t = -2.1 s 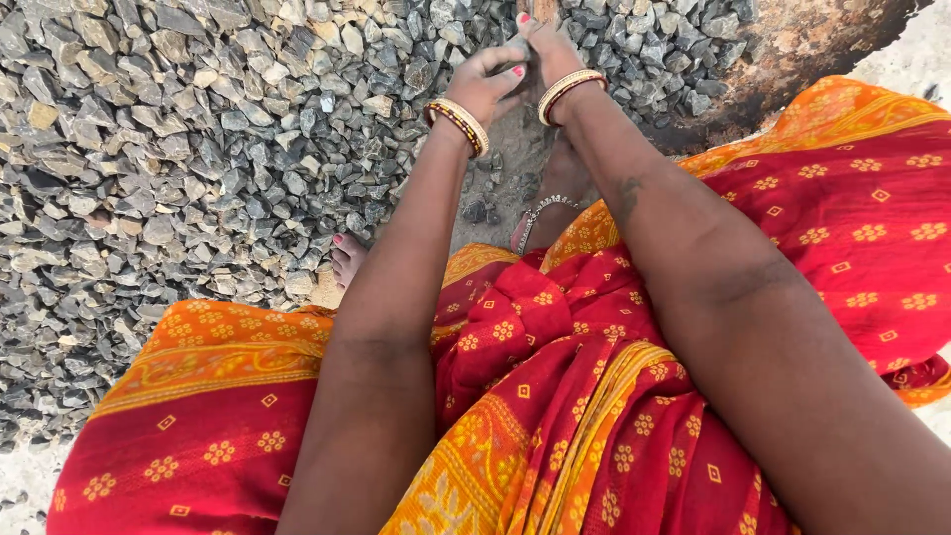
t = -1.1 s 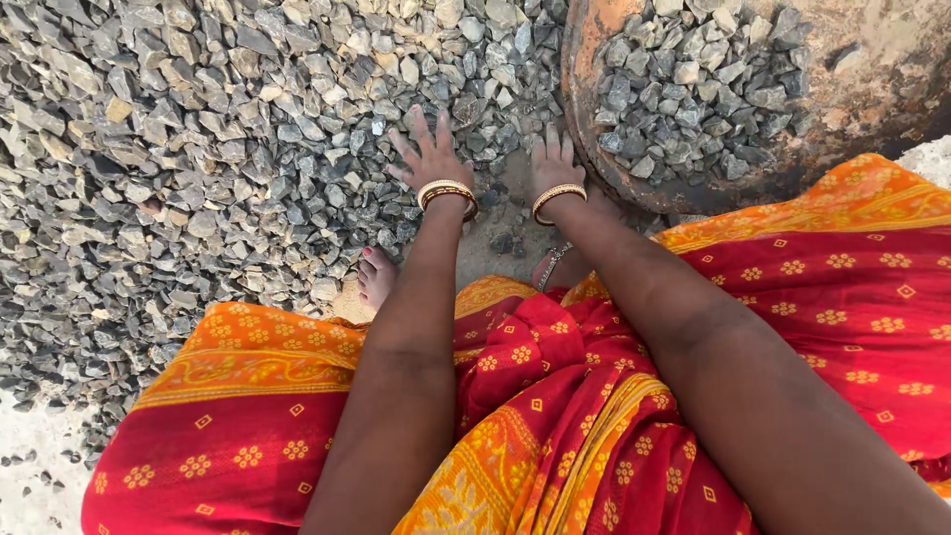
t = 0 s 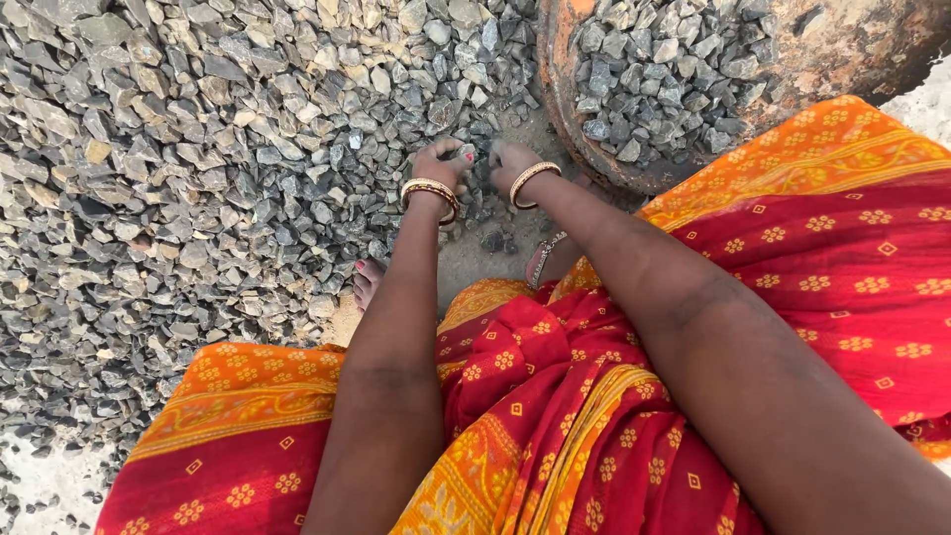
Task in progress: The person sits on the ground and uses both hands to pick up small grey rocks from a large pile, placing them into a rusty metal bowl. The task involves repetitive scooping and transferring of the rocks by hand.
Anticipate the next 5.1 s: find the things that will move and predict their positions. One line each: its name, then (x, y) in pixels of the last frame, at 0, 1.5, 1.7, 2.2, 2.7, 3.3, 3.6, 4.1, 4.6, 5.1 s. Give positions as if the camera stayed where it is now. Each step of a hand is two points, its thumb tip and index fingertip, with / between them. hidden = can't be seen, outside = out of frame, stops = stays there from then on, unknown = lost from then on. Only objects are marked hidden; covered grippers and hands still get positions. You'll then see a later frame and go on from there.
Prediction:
handful of grey rocks: (473, 160) hidden hidden (484, 226) (489, 222) (591, 107) hidden hidden hidden hidden
handful of grey rocks: hidden hidden hidden hidden hidden hidden hidden hidden (497, 198) (563, 78)
left hand: (471, 159)/(463, 147) (454, 232)/(452, 207) (461, 237)/(457, 209) (471, 225)/(470, 208) (468, 226)/(468, 214) (552, 141)/(553, 118) (475, 168)/(464, 150) (474, 211)/(472, 189) (483, 211)/(486, 203) (541, 117)/(536, 84)
right hand: (497, 175)/(498, 161) (497, 246)/(485, 210) (499, 255)/(485, 219) (497, 242)/(482, 220) (512, 225)/(514, 213) (615, 87)/(630, 68) (541, 131)/(543, 115) (517, 201)/(512, 189) (519, 195)/(517, 184) (572, 90)/(580, 70)

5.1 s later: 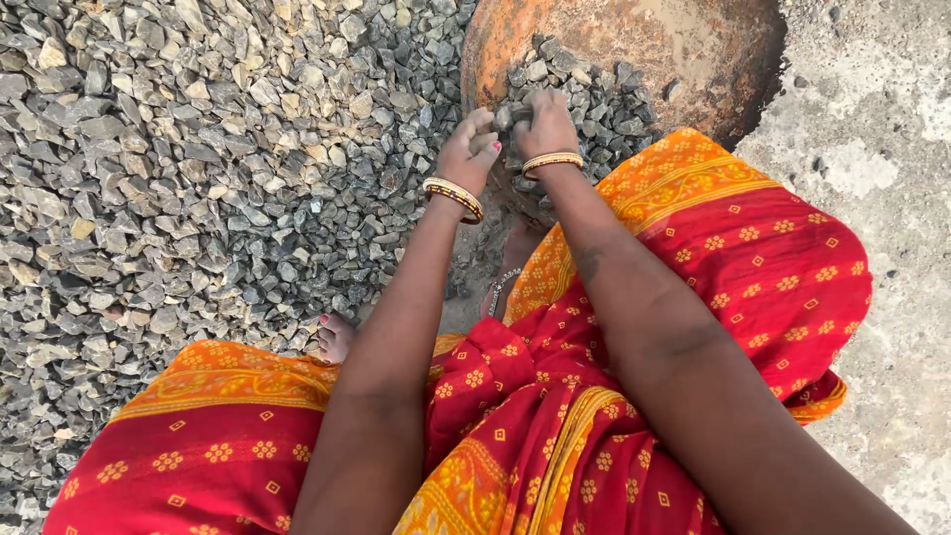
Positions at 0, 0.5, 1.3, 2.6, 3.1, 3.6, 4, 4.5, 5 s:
handful of grey rocks: hidden hidden (429, 219) (410, 226) (412, 225) (415, 224) (471, 186) (557, 112) hidden
left hand: (492, 155)/(485, 127) (427, 243)/(422, 230) (438, 228)/(436, 219) (415, 211)/(414, 212) (430, 266)/(435, 252) (412, 212)/(418, 204) (472, 174)/(466, 166) (523, 134)/(494, 111) (450, 195)/(430, 182)
right hand: (518, 132)/(523, 115) (462, 232)/(454, 222) (479, 249)/(475, 243) (454, 226)/(454, 231) (471, 253)/(466, 242) (459, 212)/(452, 215) (465, 167)/(456, 176) (583, 79)/(549, 86) (621, 47)/(632, 29)

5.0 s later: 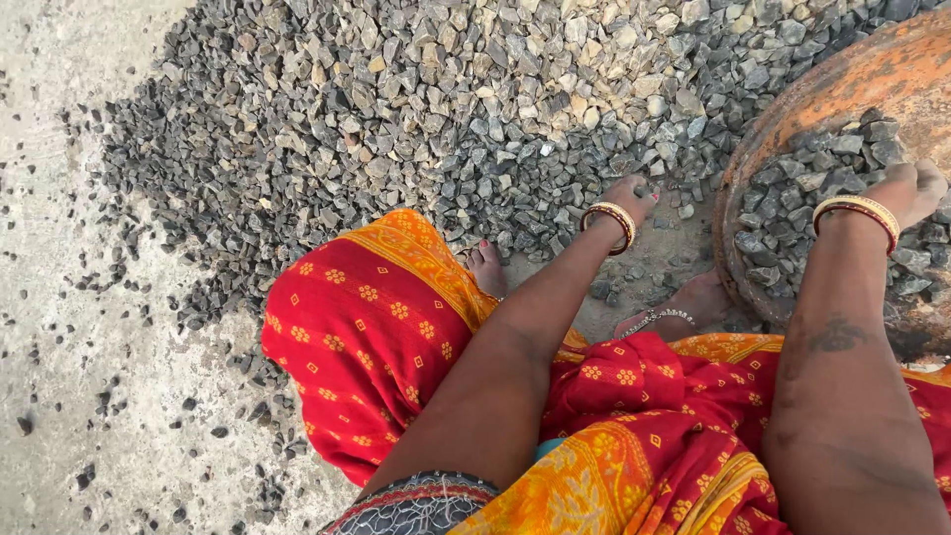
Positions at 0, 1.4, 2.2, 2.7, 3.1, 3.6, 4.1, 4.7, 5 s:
handful of grey rocks: hidden hidden hidden hidden hidden hidden (673, 191) (822, 195) (857, 183)
left hand: (652, 198)/(638, 179) (573, 265)/(578, 258) (591, 225)/(594, 224) (559, 246)/(571, 228) (541, 259)/(555, 245) (543, 248)/(544, 235) (666, 180)/(667, 167) (801, 172)/(802, 154) (860, 165)/(854, 147)
right hand: (903, 170)/(924, 162) (607, 275)/(607, 244) (620, 264)/(615, 247) (569, 304)/(583, 271) (574, 295)/(572, 277) (590, 282)/(602, 264) (685, 201)/(702, 192) (845, 196)/(866, 195) (864, 188)/(883, 191)

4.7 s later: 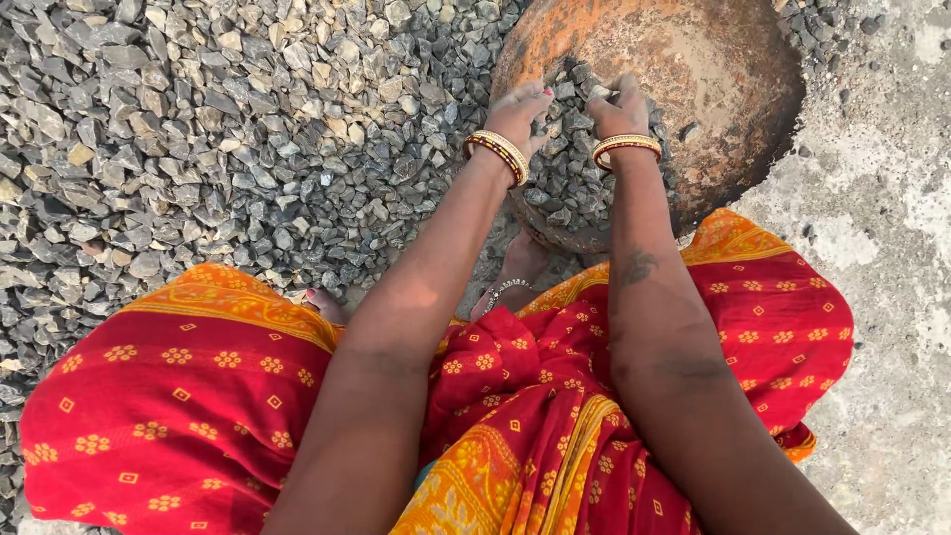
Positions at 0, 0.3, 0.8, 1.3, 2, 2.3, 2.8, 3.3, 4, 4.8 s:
handful of grey rocks: (574, 107) (592, 87) hidden hidden hidden hidden hidden hidden hidden hidden
handful of grey rocks: hidden hidden hidden hidden hidden (372, 213) (376, 209) (379, 206) (410, 215) (565, 127)
left hand: (547, 96)/(543, 80) (582, 72)/(577, 59) (400, 160)/(380, 150) (391, 216)/(372, 178) (400, 235)/(395, 212) (369, 207)/(367, 196) (406, 223)/(404, 191) (378, 186)/(376, 185) (419, 222)/(408, 209) (529, 114)/(533, 107)
right hand: (590, 101)/(604, 94) (599, 89)/(613, 85) (506, 140)/(514, 127) (433, 229)/(426, 190) (455, 220)/(456, 204) (451, 197)/(454, 198) (467, 224)/(453, 197) (465, 174)/(457, 182) (465, 233)/(475, 216) (583, 105)/(597, 114)

